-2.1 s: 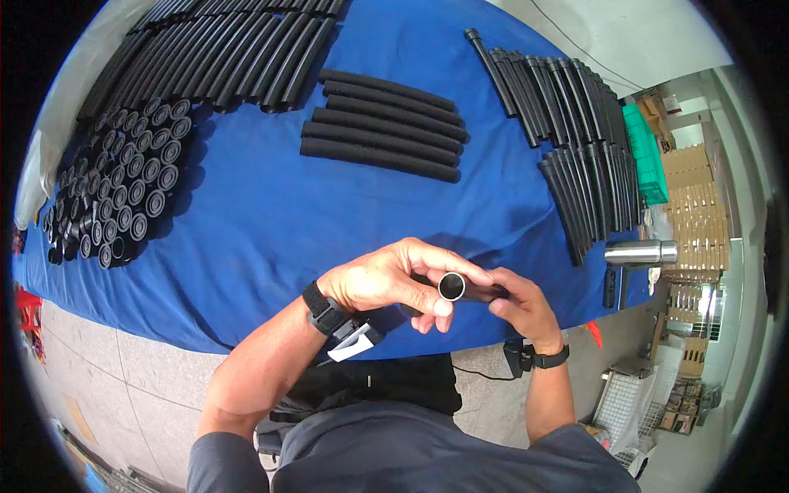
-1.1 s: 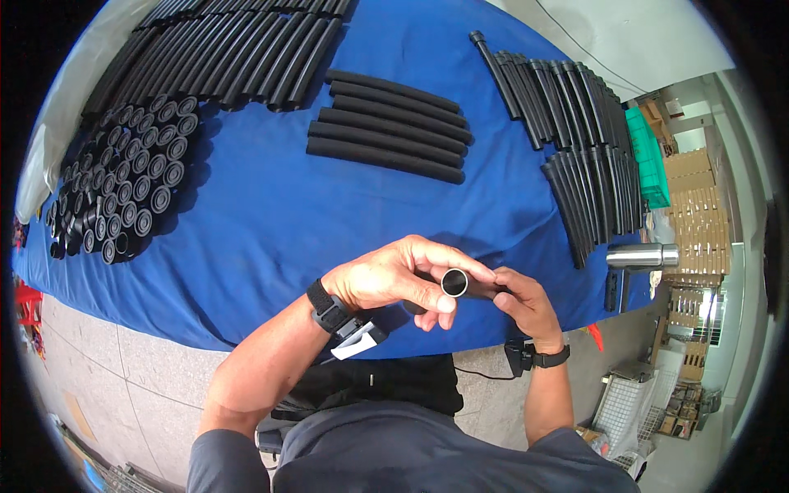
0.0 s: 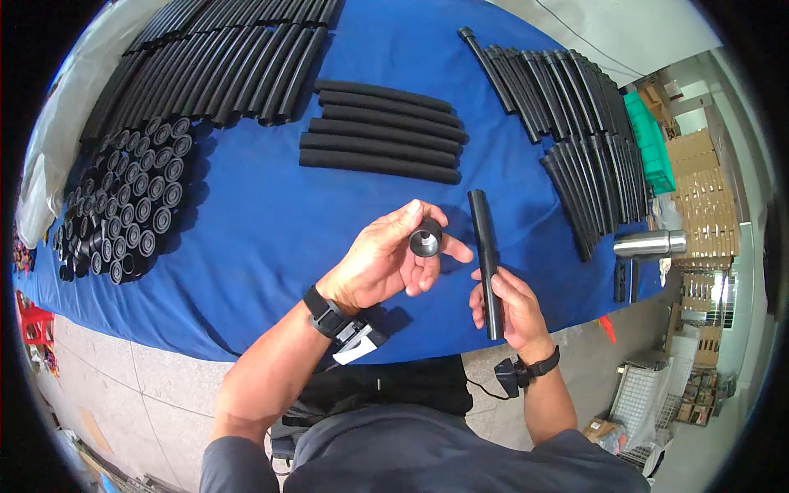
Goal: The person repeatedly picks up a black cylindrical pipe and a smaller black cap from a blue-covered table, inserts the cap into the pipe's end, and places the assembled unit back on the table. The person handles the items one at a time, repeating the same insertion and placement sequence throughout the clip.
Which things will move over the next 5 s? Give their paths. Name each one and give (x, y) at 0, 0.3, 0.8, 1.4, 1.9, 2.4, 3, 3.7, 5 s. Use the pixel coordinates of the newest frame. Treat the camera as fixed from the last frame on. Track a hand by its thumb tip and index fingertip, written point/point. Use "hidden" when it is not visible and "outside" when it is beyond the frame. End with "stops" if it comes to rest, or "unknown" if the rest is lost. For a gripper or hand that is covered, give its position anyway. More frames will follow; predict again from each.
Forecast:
black cylindrical pipe: (487, 263) (487, 263) (483, 269) (477, 277) (418, 292) (405, 285) (405, 280) (395, 280) (397, 292)
small black cap: (425, 239) (426, 240) (422, 246) (383, 215) (377, 210) (369, 213) (369, 208) (336, 218) (337, 232)
left hand: (410, 197)/(445, 217) (412, 195)/(448, 231) (411, 196)/(441, 235) (358, 170)/(402, 200) (342, 165)/(387, 193) (360, 169)/(376, 203) (346, 169)/(382, 191) (310, 165)/(341, 195) (348, 197)/(339, 225)

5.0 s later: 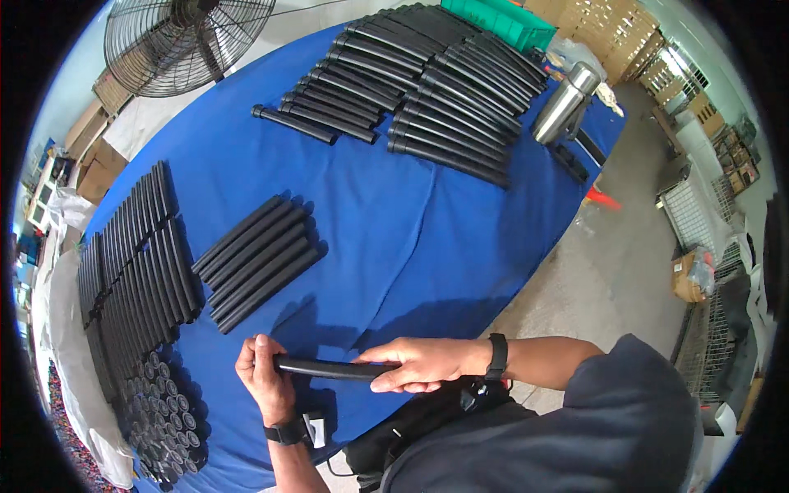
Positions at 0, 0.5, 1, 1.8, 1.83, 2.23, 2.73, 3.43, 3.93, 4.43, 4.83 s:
black cylindrical pipe: (341, 370) (341, 366) (338, 358) (346, 343) (346, 341) (344, 328) (344, 317) (339, 332) (341, 341) stops
small black cap: (274, 361) (279, 360) (277, 357) (281, 351) (280, 351) (268, 345) (268, 340) (268, 352) (262, 358) stops
left hand: (260, 335)/(272, 355) (258, 334)/(272, 353) (257, 331)/(276, 349) (262, 331)/(277, 343) (263, 330)/(278, 342) (267, 323)/(281, 334) (269, 320)/(281, 330) (261, 333)/(271, 340) (263, 338)/(270, 346) (266, 343)/(272, 351) (267, 341)/(274, 351)
right hand: (374, 389)/(353, 373) (380, 382)/(359, 351) (384, 372)/(376, 349) (394, 352)/(395, 328) (398, 347)/(398, 324) (411, 317)/(405, 302) (419, 287)/(417, 289) (403, 318)/(400, 313) (392, 107)/(395, 98) (379, 94)/(379, 86) (377, 86)/(378, 83)

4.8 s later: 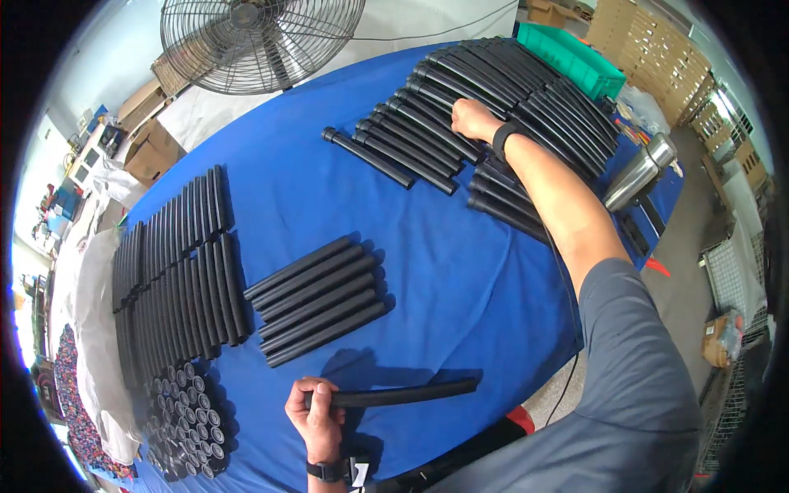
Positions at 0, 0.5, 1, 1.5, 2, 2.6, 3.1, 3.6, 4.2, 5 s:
right hand: (457, 125)/(458, 121) (483, 147)/(481, 141) (480, 140)/(484, 141) (491, 126)/(492, 125) (470, 140)/(472, 129) (468, 145)/(475, 136) (479, 140)/(479, 135) (481, 142)/(480, 137) (471, 133)/(480, 128) (388, 175)/(394, 159)

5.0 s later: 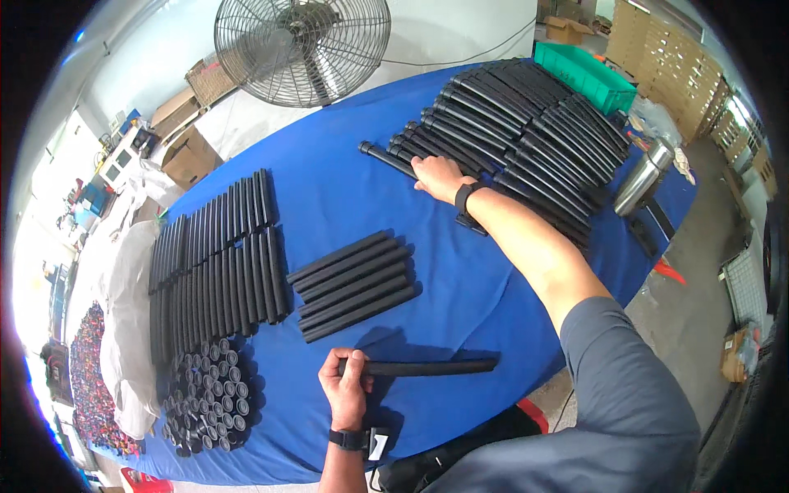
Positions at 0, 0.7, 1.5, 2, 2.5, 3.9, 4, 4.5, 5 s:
black cylindrical pipe: (419, 369) (404, 378) (395, 418) (395, 394) (408, 397) (413, 390) (410, 399) (412, 388) (413, 394)
small black cap: (345, 367) (339, 372) (334, 389) (341, 365) stops
left hand: (356, 350)/(360, 359) (323, 350)/(338, 359) (305, 369)/(331, 378) (321, 347)/(341, 347) (357, 355)/(366, 369) stops
right hand: (419, 183)/(423, 169) (445, 389)/(434, 364) (434, 445)/(422, 424) (437, 414)/(418, 414) (456, 422)/(445, 414) (452, 410)/(445, 384) (461, 416)/(442, 414) (461, 414)/(448, 404) (461, 417)/(447, 399)

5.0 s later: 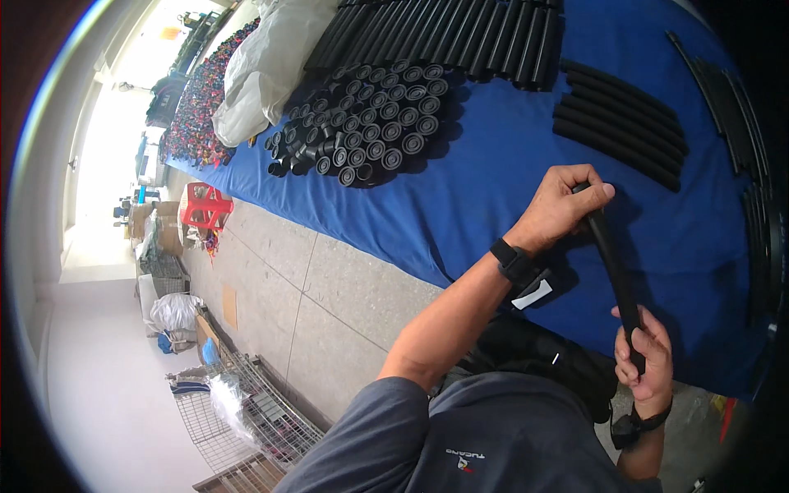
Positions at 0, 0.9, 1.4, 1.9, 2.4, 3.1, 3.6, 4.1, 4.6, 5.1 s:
black cylindrical pipe: (618, 276) (621, 269) (619, 272) (622, 267) (621, 267) (623, 267) (610, 273) (641, 255) hidden hidden
small black cap: (582, 191) (584, 193) (583, 193) (585, 192) (583, 190) (585, 189) (573, 190) (612, 184) hidden hidden
left hand: (610, 187)/(599, 205) (612, 192)/(600, 207) (610, 191)/(599, 206) (613, 193)/(602, 206) (610, 189)/(601, 201) (608, 188)/(601, 202) (592, 178)/(585, 196) (577, 170)/(588, 164) (583, 177)/(590, 181) (581, 176)/(586, 182)
right hand: (629, 339)/(625, 308) (632, 320)/(638, 305) (622, 326)/(639, 301) (625, 334)/(634, 315) (625, 324)/(639, 307) (619, 320)/(637, 298) (626, 320)/(606, 321) (660, 295)/(645, 300) unknown

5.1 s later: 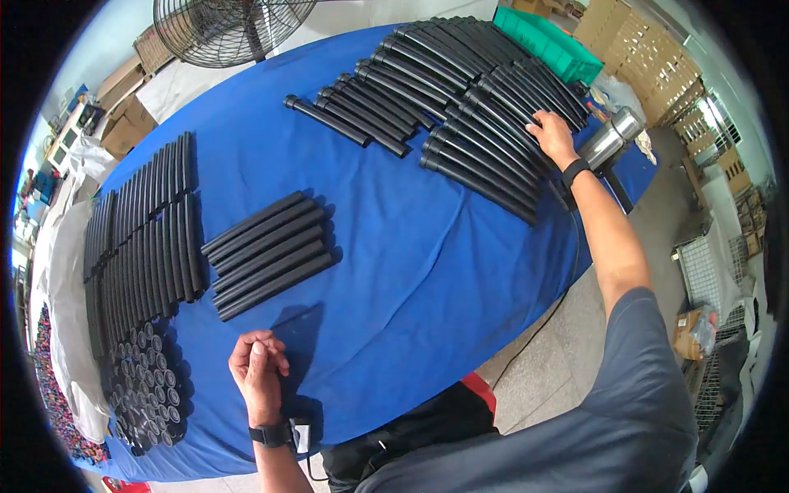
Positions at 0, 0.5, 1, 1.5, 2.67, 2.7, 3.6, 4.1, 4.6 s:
black cylindrical pipe: (276, 286) (276, 286) (271, 287) (289, 314) (368, 323) (375, 318) (377, 361) (373, 364) (398, 310)
small black cap: hidden hidden hidden hidden (223, 390) (238, 379) hidden hidden (363, 366)
left hand: (255, 342)/(269, 334) (271, 333)/(281, 328) (267, 335)/(280, 338) (190, 401)/(185, 398) (204, 372)/(222, 357) (214, 352)/(238, 339) (348, 399)/(372, 349) (352, 394)/(374, 349) (365, 350)/(373, 310)
right hand: (528, 126)/(535, 118) (541, 117)/(546, 109) (338, 296)/(307, 276) (337, 302)/(310, 285) (407, 336)/(404, 314) (408, 334)/(407, 311) (416, 363)/(404, 337) (410, 364)/(393, 340) (442, 278)/(426, 283)

